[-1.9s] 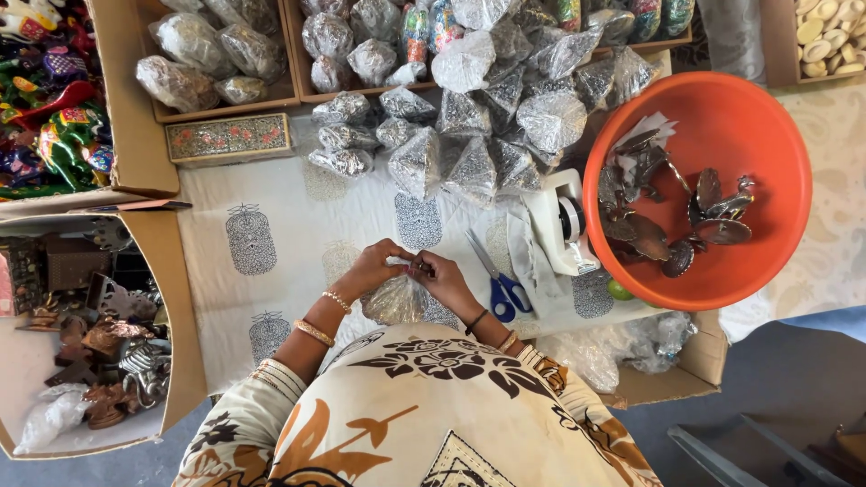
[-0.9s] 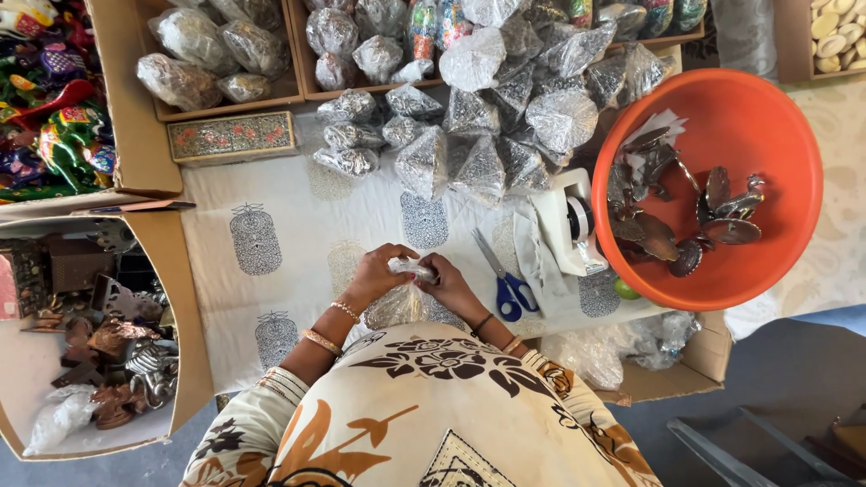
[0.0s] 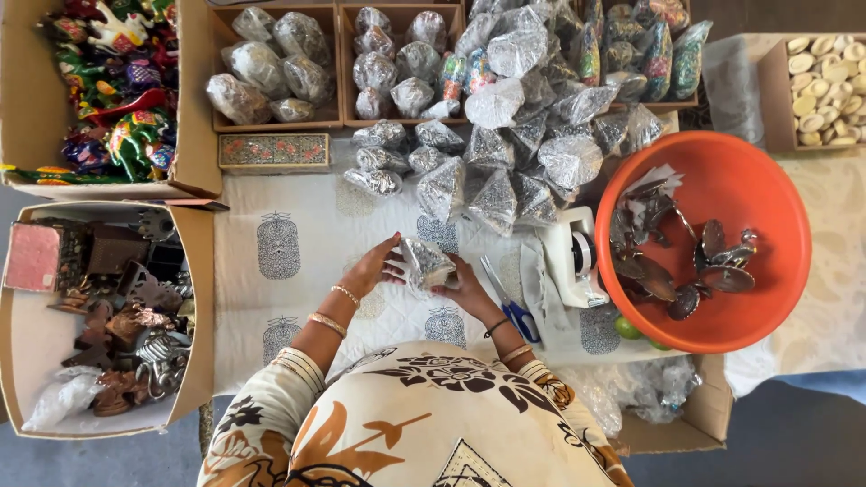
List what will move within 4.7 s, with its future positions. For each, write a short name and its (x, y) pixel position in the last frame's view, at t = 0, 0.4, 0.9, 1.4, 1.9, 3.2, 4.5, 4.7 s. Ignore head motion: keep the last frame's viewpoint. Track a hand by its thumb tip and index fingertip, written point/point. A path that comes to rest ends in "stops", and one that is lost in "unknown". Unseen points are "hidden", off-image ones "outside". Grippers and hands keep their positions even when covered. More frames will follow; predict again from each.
plastic-wrapped silver ornament: (426, 264) (426, 261) (443, 247) (412, 283) (413, 272) (415, 249) (402, 236) (402, 236)
left hand: (396, 236)/(409, 249) (394, 257)/(399, 249) (384, 263)/(396, 253) (382, 269)/(392, 260) (383, 257)/(388, 246) (389, 228)/(397, 231) (307, 169)/(286, 124) (313, 175)/(299, 137)
right hand: (432, 293)/(442, 253) (434, 283)/(441, 248) (445, 275)/(449, 250) (426, 310)/(433, 262) (463, 254)/(440, 240) (436, 249)/(459, 233) (443, 266)/(441, 248) (443, 266)/(440, 247)

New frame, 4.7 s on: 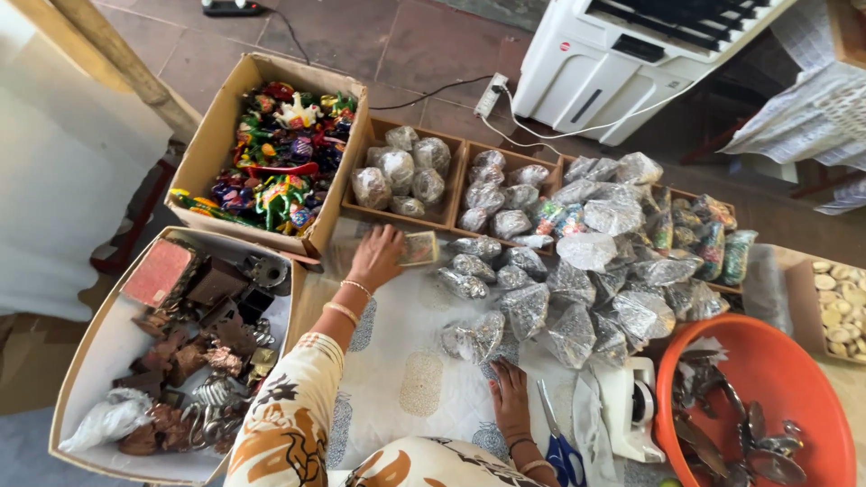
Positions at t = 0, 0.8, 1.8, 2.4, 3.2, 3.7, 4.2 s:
long floral-patterned box: (384, 252) (330, 297) (332, 312) stops
plastic-wrapped silver ornament: (525, 310) (525, 310) (525, 310) (530, 324) (528, 331) (532, 352) (536, 348)
plastic-wrapped silver ornament: (570, 334) (570, 334) (570, 334) (570, 334) (571, 344) (577, 355) (584, 379)
left hand: (397, 267)/(397, 234) (347, 301)/(324, 271) (480, 343)/(479, 309) (507, 344)/(548, 316) (511, 357)/(534, 332) (517, 376)/(539, 352) (519, 371)/(537, 350)
right hand: (492, 380)/(492, 362) (488, 379)/(489, 363) (488, 384)/(490, 366) (491, 386)/(499, 369) (543, 361)/(578, 341) (565, 385)/(588, 363) (573, 406)/(592, 384)

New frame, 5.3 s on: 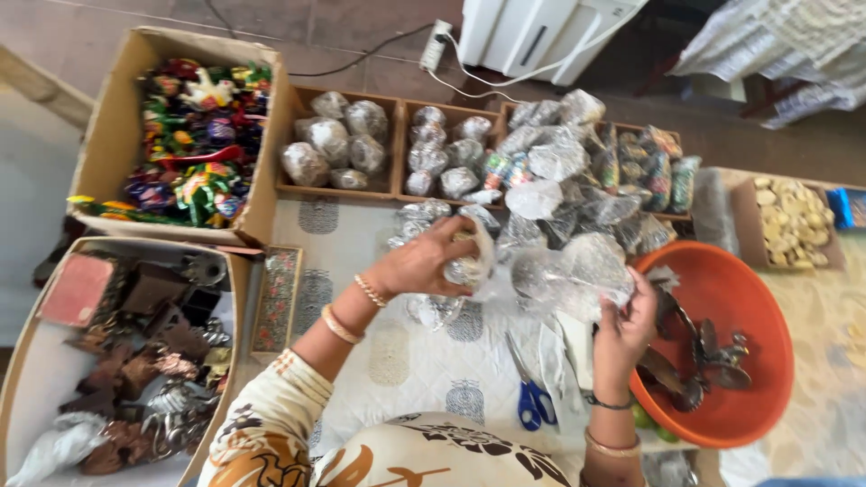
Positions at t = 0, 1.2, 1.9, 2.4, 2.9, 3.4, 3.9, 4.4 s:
plastic-wrapped silver ornament: (467, 256) (327, 206) (319, 213) (307, 207) (300, 204) stops
plastic-wrapped silver ornament: (575, 277) (379, 230) (341, 204) (347, 206) (335, 196) (330, 189) (344, 191) (341, 193)
left hand: (467, 295)/(475, 254) (322, 232)/(329, 203) (309, 235)/(325, 194) (320, 235)/(300, 177) (325, 225)/(280, 177) (316, 216)/(276, 170) (314, 214)/(278, 171) (319, 213)/(293, 183)
right hand: (601, 293)/(627, 271) (399, 227)/(404, 201) (356, 211)/(358, 183) (364, 219)/(367, 191) (361, 198)/(344, 171) (350, 192)/(343, 164) (358, 224)/(375, 200) (350, 223)/(363, 197)

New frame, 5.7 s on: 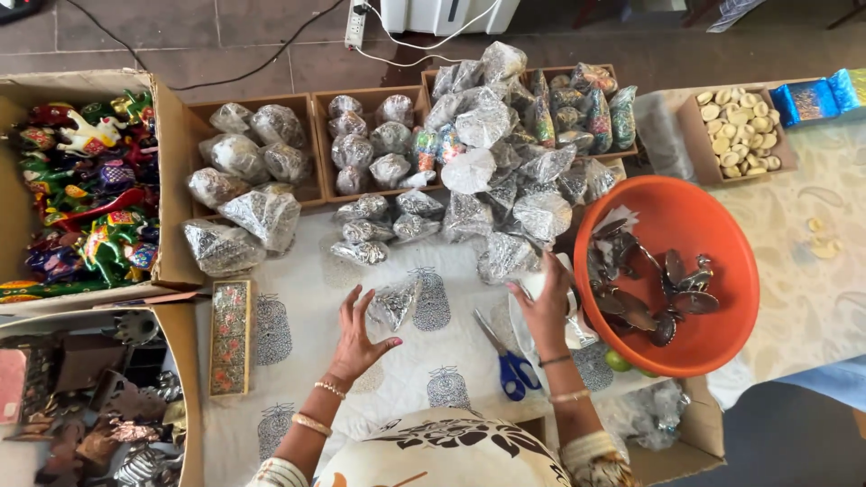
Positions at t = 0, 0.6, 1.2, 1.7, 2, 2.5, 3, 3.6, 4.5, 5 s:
plastic-wrapped silver ornament: (394, 306) (394, 306) (394, 306) (394, 306) (394, 306) (394, 306) (394, 306) (395, 302) (394, 307) (300, 275)
plastic-wrapped silver ornament: (510, 258) (509, 277) (389, 237) (289, 259) (295, 234) (288, 221) (297, 222) stops
left hand: (403, 344)/(370, 290) (411, 343)/(375, 288) (327, 287)/(321, 269) (282, 284)/(278, 273) (301, 257)/(291, 246) (318, 256)/(297, 241) (343, 257)/(308, 239) (311, 315)/(298, 298) (247, 346)/(237, 312) (251, 339)/(241, 312)
right hand: (510, 283)/(548, 252) (491, 297)/(529, 265) (392, 264)/(417, 211) (286, 278)/(300, 225) (285, 255)/(311, 209) (275, 243)/(303, 198) (288, 250)/(303, 192) (380, 323)/(397, 278) (388, 316)/(386, 286) (308, 283)/(270, 283)

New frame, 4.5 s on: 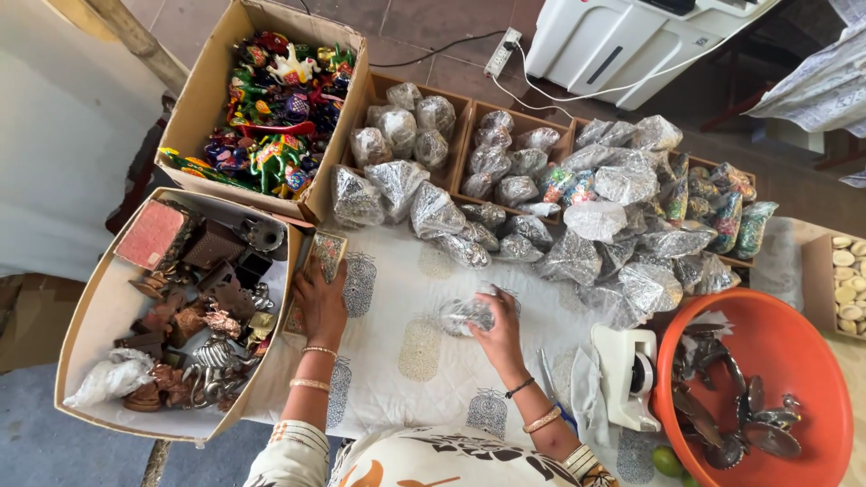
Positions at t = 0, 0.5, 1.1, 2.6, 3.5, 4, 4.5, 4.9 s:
plastic-wrapped silver ornament: (467, 317) (400, 254) (391, 231) stops
long floral-patterned box: (319, 275) (321, 274) (321, 277) (321, 277) (319, 276) (319, 277) (343, 299) (433, 338)
left hand: (337, 295)/(343, 261) (343, 290)/(345, 263) (378, 335)/(385, 320) (396, 325)/(399, 309) (309, 318)/(301, 324) (307, 323)/(292, 319) (334, 338)/(300, 328) (436, 358)/(431, 320)
right hand: (469, 321)/(482, 292) (415, 262)/(389, 248) (419, 234)/(383, 226) (471, 377)/(470, 360) (471, 376)/(470, 360) (471, 377)/(470, 360) (472, 375)/(469, 359) (474, 362)/(478, 336)

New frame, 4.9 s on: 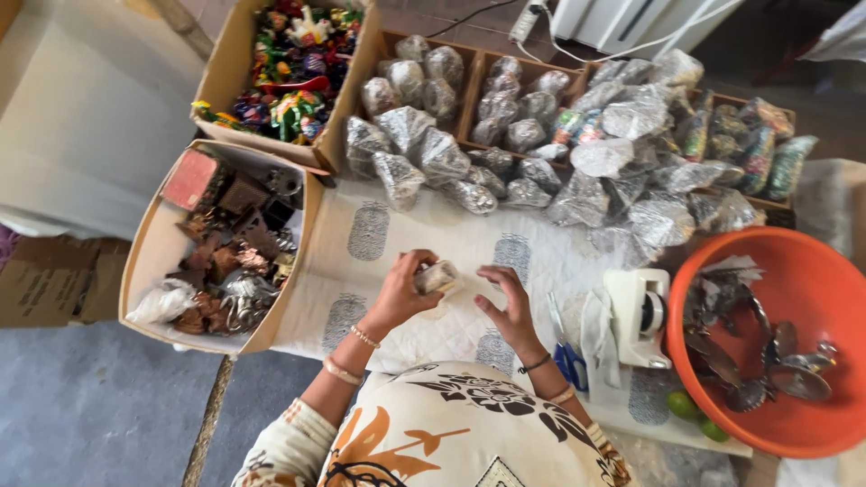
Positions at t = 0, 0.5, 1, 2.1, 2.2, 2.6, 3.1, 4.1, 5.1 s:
long floral-patterned box: (437, 277) (471, 274) (461, 268) (456, 277) (457, 275) (452, 278) (460, 274) (474, 271) (466, 272)
left hand: (439, 296)/(433, 259) (477, 284)/(477, 270) (465, 273)/(462, 245) (466, 266)/(473, 260) (462, 263)/(470, 255) (470, 262)/(477, 255) (466, 260)/(472, 254) (477, 269)/(474, 247) (472, 267)/(474, 255)
right hand: (474, 297)/(479, 273) (479, 273)/(488, 272) (469, 264)/(482, 252) (443, 297)/(440, 288) (440, 312)/(440, 304) (442, 290)/(445, 279) (496, 269)/(490, 262) (488, 261)/(495, 249) (481, 268)/(477, 258)

